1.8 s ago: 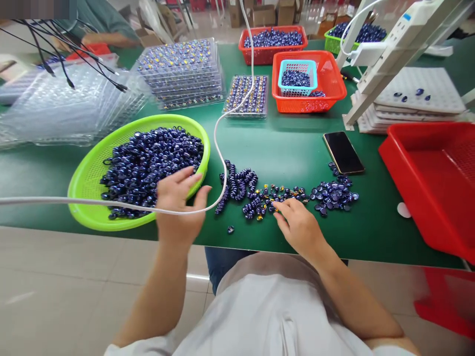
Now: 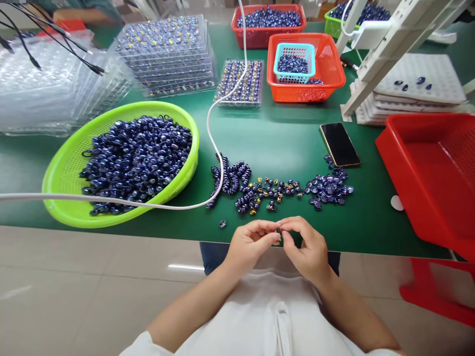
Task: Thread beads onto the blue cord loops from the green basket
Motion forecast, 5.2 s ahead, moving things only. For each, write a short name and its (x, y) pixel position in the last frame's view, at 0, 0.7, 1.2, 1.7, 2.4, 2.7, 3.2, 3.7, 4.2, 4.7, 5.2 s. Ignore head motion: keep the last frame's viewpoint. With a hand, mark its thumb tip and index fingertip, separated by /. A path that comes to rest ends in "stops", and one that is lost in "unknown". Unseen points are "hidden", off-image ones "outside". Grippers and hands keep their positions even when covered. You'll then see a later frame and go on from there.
blue and gold bead: (281, 232) (281, 232) (273, 240) (292, 232) (283, 232) (284, 236) (277, 230) (274, 233) (280, 234) (281, 238) (275, 233)
small dark blue ring piece: (223, 223) (222, 225) (269, 227) (281, 223) (280, 229) (281, 229) (273, 224) (272, 229) (280, 231) (280, 235) (277, 229)
left hand: (281, 235)/(279, 228) (225, 228)/(227, 219) (269, 228)/(274, 226) (284, 230)/(282, 219) (281, 233)/(288, 226) (281, 234)/(287, 224) (277, 225)/(276, 220) (274, 230)/(275, 228) (280, 229)/(283, 225) (281, 235)/(293, 229) (280, 225)/(280, 222)
right hand: (285, 233)/(282, 231) (287, 232)/(284, 234) (281, 240)/(277, 243) (296, 231)/(294, 235) (287, 229)/(288, 234) (283, 228)/(289, 233) (289, 224)/(287, 229) (286, 239)/(282, 234) (290, 235)/(283, 232) (287, 231)/(287, 237) (291, 235)/(287, 235)

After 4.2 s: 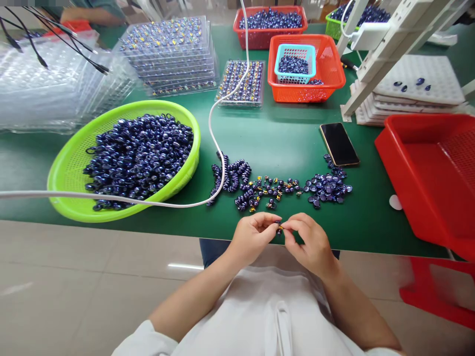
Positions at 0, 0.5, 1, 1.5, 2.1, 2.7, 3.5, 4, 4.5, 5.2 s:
blue and gold bead: (279, 230) (279, 235) (274, 229) (282, 224) (285, 217) (275, 231) (282, 234) (283, 224) (283, 227) (280, 229)
left hand: (279, 226)/(282, 222) (280, 232)/(292, 226) (279, 222)/(279, 220) (282, 219)/(281, 213) (280, 219)/(278, 216) (279, 218)/(277, 214) (278, 226)/(280, 221) stops
right hand: (289, 232)/(282, 229) (286, 228)/(285, 234) (289, 232)/(286, 231) (287, 228)/(286, 229) (289, 225)/(293, 213) (284, 235)/(281, 232) (289, 232)/(284, 228) (290, 235)/(284, 229) (290, 230)/(284, 225) (288, 236)/(283, 229)

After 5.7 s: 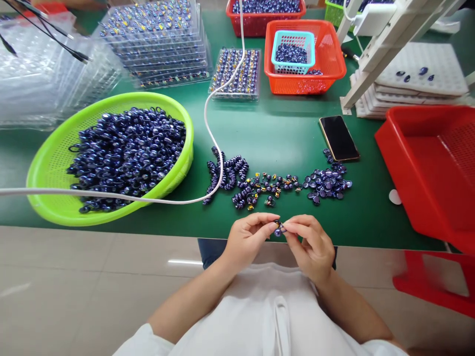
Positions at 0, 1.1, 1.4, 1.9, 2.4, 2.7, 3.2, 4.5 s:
blue and gold bead: (278, 232) (277, 232) (278, 235) (280, 235) (280, 228) (281, 223) (269, 217) (274, 228)
small dark blue ring piece: (278, 223) (277, 225) (279, 226) (280, 227) (283, 222) (285, 219) (273, 215) (275, 221)
left hand: (278, 225)/(279, 220) (274, 229)/(279, 225) (275, 230)/(279, 225) (277, 231)/(280, 230) (285, 224)/(281, 222) (286, 220)/(281, 217) (275, 215)/(272, 214) (276, 222)/(275, 216)
right hand: (288, 232)/(285, 229) (286, 229)/(282, 226) (287, 228)/(283, 228) (285, 228)/(281, 231) (289, 225)/(285, 225) (299, 218)/(299, 210) (311, 198)/(307, 197) (284, 225)/(280, 221)

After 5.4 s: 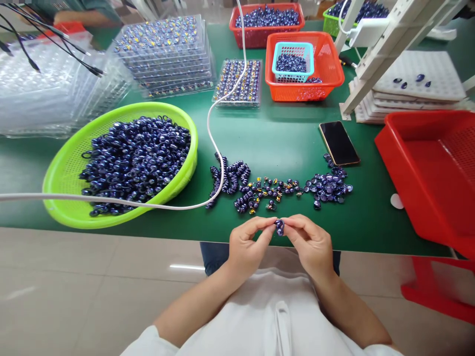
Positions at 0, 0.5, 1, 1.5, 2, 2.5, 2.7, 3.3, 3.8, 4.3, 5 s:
blue and gold bead: (280, 231) (281, 239) (282, 237) (278, 234) (284, 236) (281, 240) (270, 235) hidden hidden hidden hidden
blue and gold bead: (271, 206) (271, 206) (271, 206) (271, 206) (271, 206) (271, 206) (271, 206) (271, 206) (276, 215) (282, 225) (280, 227)
left hand: (275, 228)/(279, 222) (275, 233)/(279, 230) (275, 231)/(282, 228) (280, 225)/(279, 226) (288, 247)/(287, 222) (288, 251)/(289, 236) (278, 249)/(276, 225) (168, 175)/(136, 150) (263, 220)/(270, 209) (277, 229)/(286, 226) (282, 229)/(280, 226)
right hand: (284, 228)/(281, 224) (282, 232)/(277, 225) (283, 228)/(277, 224) (287, 231)/(280, 220) (286, 241)/(278, 233) (284, 247)/(277, 240) (274, 241)/(265, 231) (285, 210)/(278, 202) (276, 215)/(270, 211) (284, 224)/(279, 224) (287, 229)/(283, 228)

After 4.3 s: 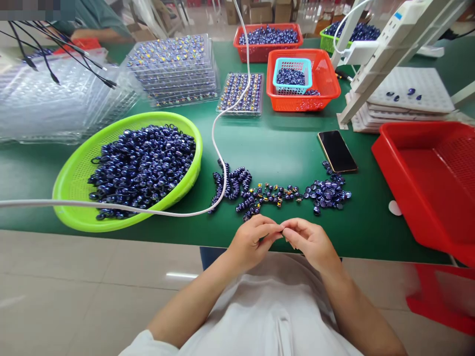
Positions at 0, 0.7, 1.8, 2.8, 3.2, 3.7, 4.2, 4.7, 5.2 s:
blue and gold bead: (283, 230) (281, 232) (276, 237) (277, 239) (281, 240) (281, 241) (279, 235) (278, 240) (276, 235)
small dark blue ring piece: hidden hidden (243, 219) (274, 225) (274, 225) (273, 228) (277, 233) (277, 235) (272, 228)
left hand: (278, 234)/(286, 231) (283, 234)/(281, 231) (244, 220)/(248, 219) (274, 227)/(274, 223) (276, 231)/(274, 220) (278, 235)/(279, 225) (280, 238)/(285, 229) (278, 238)/(283, 230) (275, 229)/(273, 225)
right hand: (284, 229)/(280, 230) (287, 234)/(283, 233) (282, 239)/(282, 242) (282, 243)/(279, 244) (286, 244)/(283, 244) (287, 242)/(285, 244) (283, 233)/(284, 236) (279, 233)/(284, 236) (284, 228)/(283, 226)

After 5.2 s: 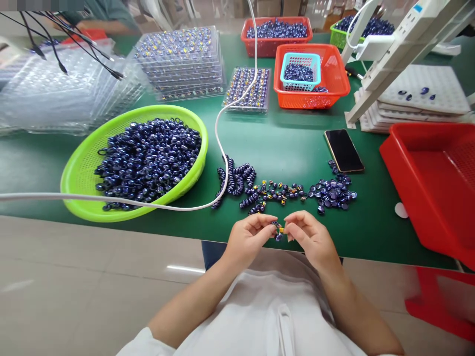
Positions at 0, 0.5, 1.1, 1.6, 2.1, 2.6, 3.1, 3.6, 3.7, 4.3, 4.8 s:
blue and gold bead: (280, 232) (277, 235) (282, 230) (277, 239) (285, 229) (291, 246) (288, 236) (287, 240) (286, 239) (281, 235) (282, 234)
small dark blue ring piece: (276, 225) (275, 230) (280, 229) (278, 233) (281, 225) stops
left hand: (279, 227)/(277, 222) (280, 232)/(279, 230) (284, 235)/(285, 229) (280, 229)/(280, 229) (282, 227)/(282, 222) (283, 230)/(283, 225) (280, 229)/(283, 226) (282, 234)/(286, 229) (282, 234)/(286, 228) (278, 231)/(284, 227) (279, 231)/(281, 223)
right hand: (288, 225)/(287, 223) (285, 238)/(280, 234) (284, 230)/(287, 231) (288, 236)/(290, 237) (288, 235)/(289, 239) (296, 238)/(293, 237) (295, 238)/(291, 233) (294, 237)/(289, 235) (293, 237)/(289, 234) (289, 234)/(282, 231) (287, 231)/(283, 229)

